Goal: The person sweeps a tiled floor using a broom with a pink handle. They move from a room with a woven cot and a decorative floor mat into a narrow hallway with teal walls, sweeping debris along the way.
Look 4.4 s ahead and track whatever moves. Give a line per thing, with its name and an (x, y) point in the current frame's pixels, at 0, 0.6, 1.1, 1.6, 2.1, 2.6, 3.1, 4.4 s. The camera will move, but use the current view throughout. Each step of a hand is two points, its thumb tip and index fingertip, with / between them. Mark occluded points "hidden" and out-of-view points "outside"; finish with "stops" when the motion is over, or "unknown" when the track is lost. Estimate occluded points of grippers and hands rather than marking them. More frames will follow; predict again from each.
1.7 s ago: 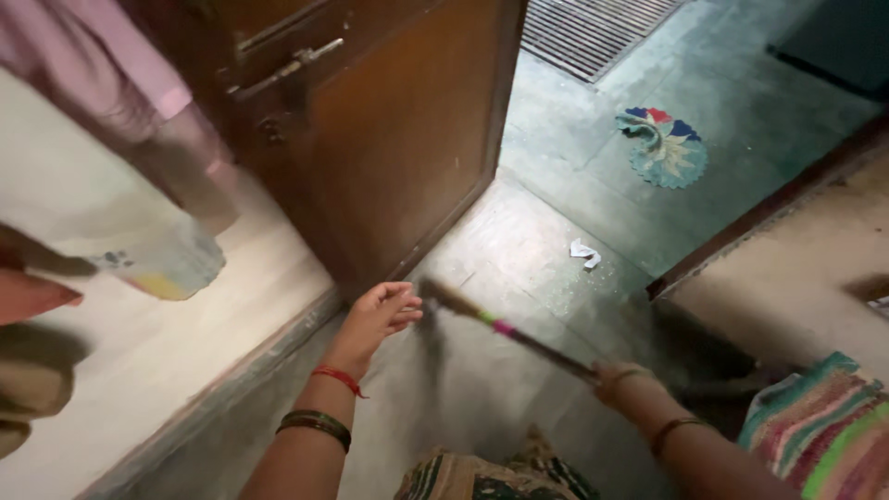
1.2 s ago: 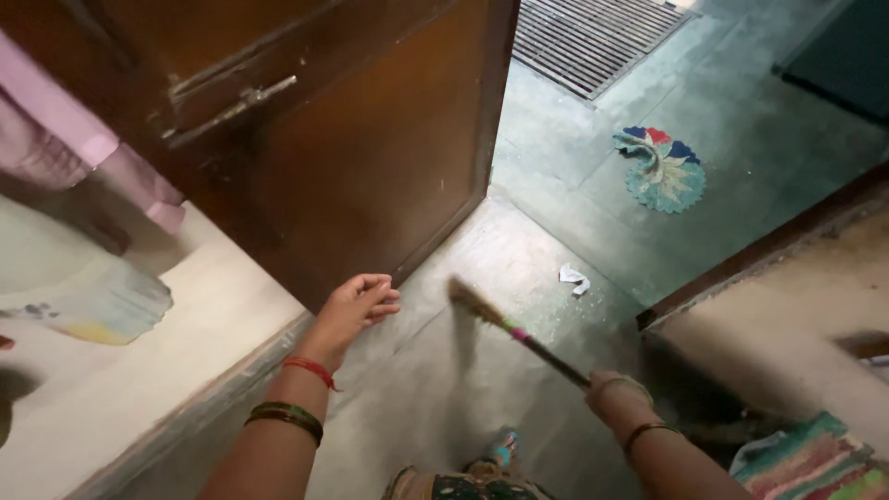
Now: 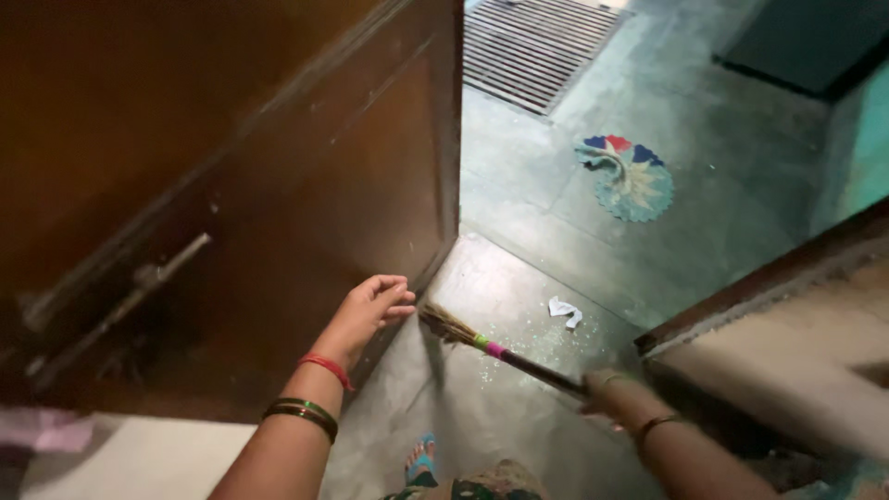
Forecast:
grass broom with pink handle: (517, 362) (494, 356) (497, 348) (537, 332) (542, 355) (556, 419) (588, 434) outside
left hand: (399, 285)/(405, 284) (398, 255)/(407, 258) (388, 252)/(397, 251) (438, 253)/(441, 250) (468, 263)/(476, 261) (502, 271)/(509, 271) (527, 328)/(535, 326) (602, 437)/(605, 431)
right hand: (581, 412)/(586, 397) (552, 403)/(560, 396) (550, 403)/(559, 396) (601, 382)/(606, 384) (587, 419)/(597, 417) (634, 478)/(644, 467) outside/(666, 491) outside

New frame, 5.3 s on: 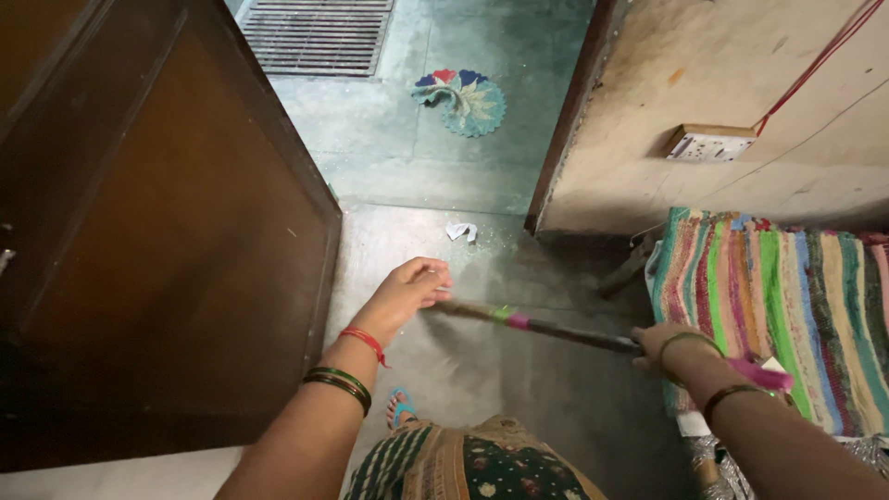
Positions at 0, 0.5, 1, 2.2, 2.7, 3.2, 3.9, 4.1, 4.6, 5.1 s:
grass broom with pink handle: (558, 332) (546, 308) (538, 329) (519, 284) (472, 315) (388, 292) (402, 301) (412, 303) (418, 312) (452, 319)
left hand: (437, 272)/(446, 270) (423, 276)/(433, 273) (404, 264)/(413, 262) (389, 265)/(399, 263) (326, 274)/(341, 269) (258, 271)/(278, 269) (259, 274)/(280, 272) (267, 270)/(289, 269) (257, 273)/(279, 272) (280, 268)/(300, 267)
right hand: (638, 363)/(637, 346) (610, 349)/(616, 339) (618, 339)/(619, 326) (565, 335)/(582, 338) (439, 323)/(436, 329) (382, 336)/(386, 340) (401, 342)/(404, 346) (393, 341)/(397, 344) (414, 343)/(417, 346) (424, 348)/(425, 353)

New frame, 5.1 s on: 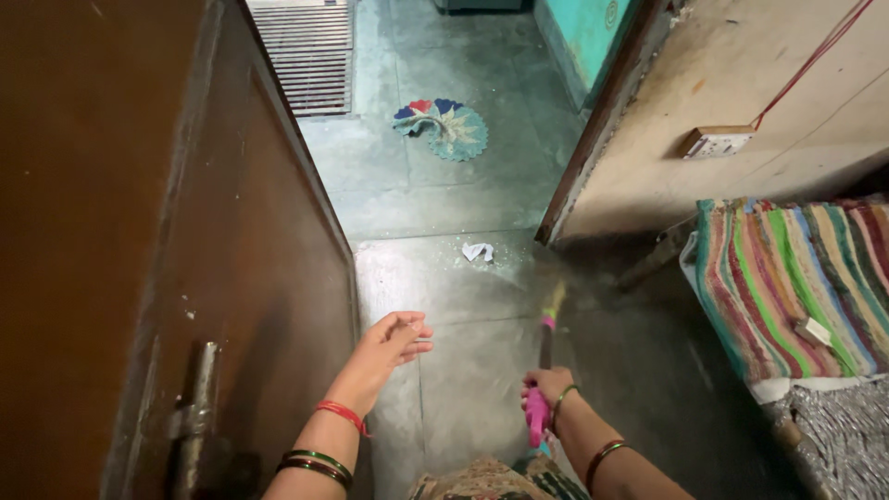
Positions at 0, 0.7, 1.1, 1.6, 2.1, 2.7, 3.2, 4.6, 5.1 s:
grass broom with pink handle: (546, 343) (536, 298) (550, 315) (599, 296) (579, 282) (581, 275) (555, 247) (518, 238) (504, 246)
left hand: (414, 325)/(423, 320) (455, 291)/(459, 290) (472, 279)/(475, 279) (519, 258)/(519, 259) (537, 244)/(537, 249) (531, 243)/(531, 246) (520, 233)/(519, 236) (420, 191)/(426, 198) (420, 194)/(427, 201)
right hand: (526, 377)/(527, 382) (534, 345)/(536, 344) (552, 345)/(554, 349) (578, 320)/(580, 326) (585, 322)/(588, 322) (588, 312)/(591, 311) (559, 267)/(559, 276) (495, 252)/(496, 256) (477, 266)/(474, 270)

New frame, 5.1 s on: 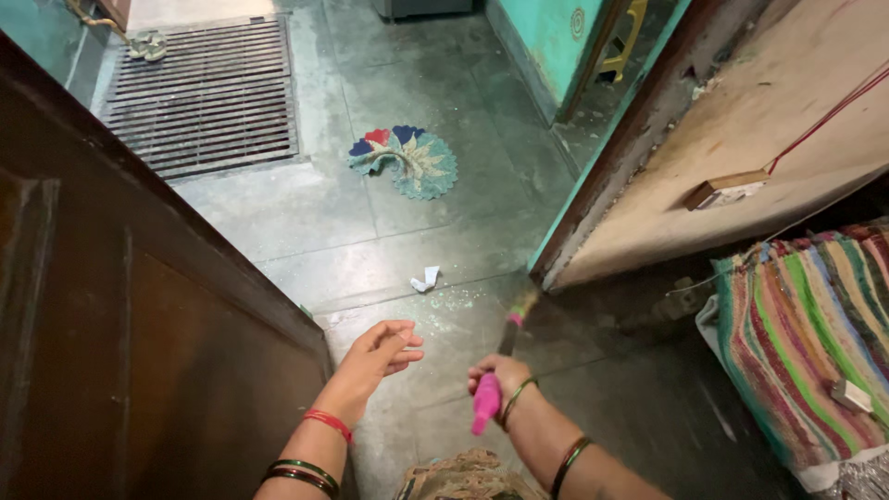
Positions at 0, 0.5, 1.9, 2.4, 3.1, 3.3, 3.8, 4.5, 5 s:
grass broom with pink handle: (508, 336) (502, 340) (502, 320) (577, 380) (609, 363) (612, 322) (617, 337) (615, 317) (608, 307)
left hand: (403, 332)/(412, 328) (401, 334)/(410, 331) (401, 322)/(407, 317) (459, 315)/(461, 311) (523, 300)/(523, 299) (521, 306)/(519, 305) (539, 293)/(538, 291) (532, 296)/(530, 294) (518, 302)/(515, 299)
right hand: (481, 366)/(478, 371) (508, 381)/(509, 385) (581, 364)/(571, 343) (647, 372)/(632, 353) (673, 364)/(664, 345) (665, 343)/(660, 326) (687, 337)/(673, 313) (679, 323)/(671, 303) (670, 344)/(666, 323)

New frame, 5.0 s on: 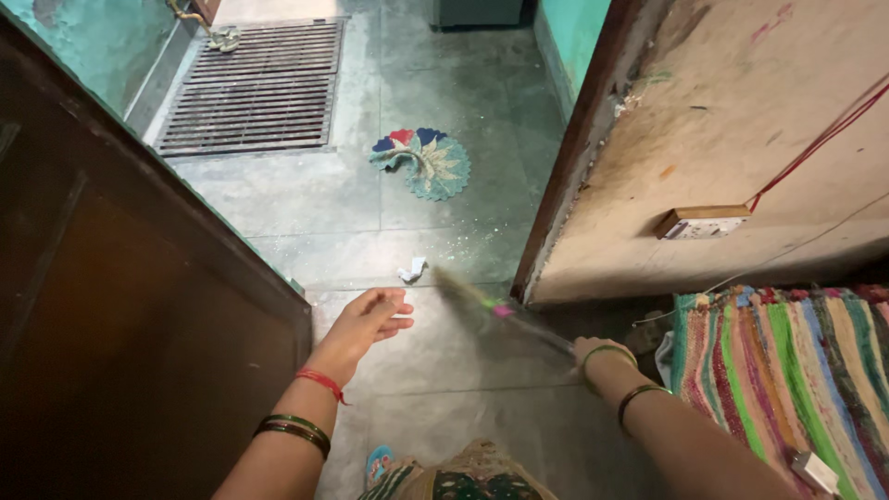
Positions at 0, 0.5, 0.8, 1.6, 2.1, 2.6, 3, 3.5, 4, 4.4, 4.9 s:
grass broom with pink handle: (531, 328) (488, 370) (510, 318) (486, 313) (422, 357) (437, 305) (399, 330) (381, 275) (337, 282) (361, 275) (384, 278)
crumpled white paper scrap: (413, 269) (413, 269) (413, 269) (412, 237) (385, 162) stops
left hand: (393, 299)/(403, 298) (356, 314)/(367, 309) (356, 313)/(367, 310) (351, 243)/(363, 245) (339, 224)/(352, 225) (320, 222)/(333, 226) (282, 221)/(298, 224) (249, 221)/(269, 225) (271, 220)/(288, 223) (262, 218)/(280, 222) (264, 221)/(283, 224)
right hand: (581, 376)/(587, 355) (544, 382)/(546, 373) (548, 360)/(557, 348) (533, 350)/(540, 342) (478, 377)/(487, 358) (485, 336)/(497, 319) (443, 292)/(439, 297) (428, 267)/(431, 270) (380, 280)/(382, 279) (405, 271)/(407, 271) (425, 283)/(428, 282)

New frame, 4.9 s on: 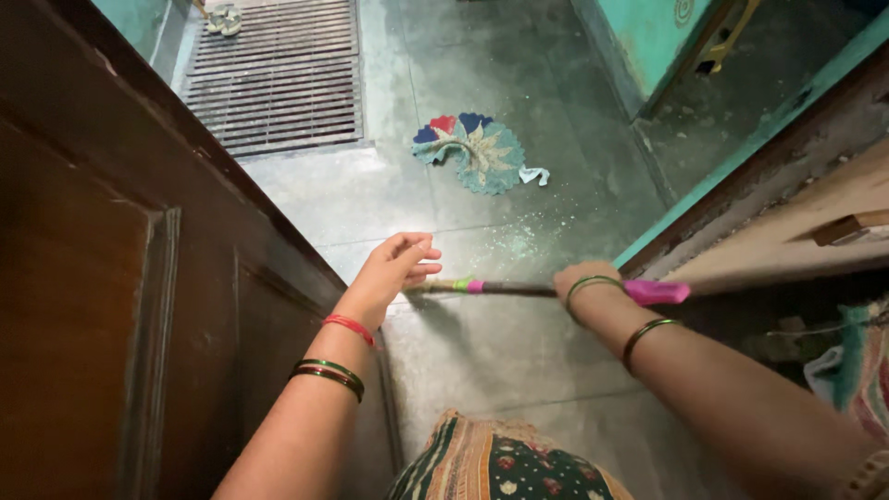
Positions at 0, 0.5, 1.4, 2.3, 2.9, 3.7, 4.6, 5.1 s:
grass broom with pink handle: (520, 287) (492, 302) (510, 332) (561, 316) (578, 319) (598, 316) (632, 315) (646, 316)
left hand: (422, 242)/(431, 241) (410, 244)/(418, 243) (437, 244)/(445, 244) (465, 244)/(471, 243) (477, 244)/(484, 245) (518, 234)/(525, 236) (530, 231)/(537, 232) (533, 234)/(538, 236)
right hand: (573, 293)/(569, 290) (538, 315)/(538, 309) (553, 352)/(564, 338) (605, 348)/(617, 339) (620, 345)/(630, 333) (662, 340)/(663, 332) (690, 349)/(702, 334) (702, 352)/(714, 338)

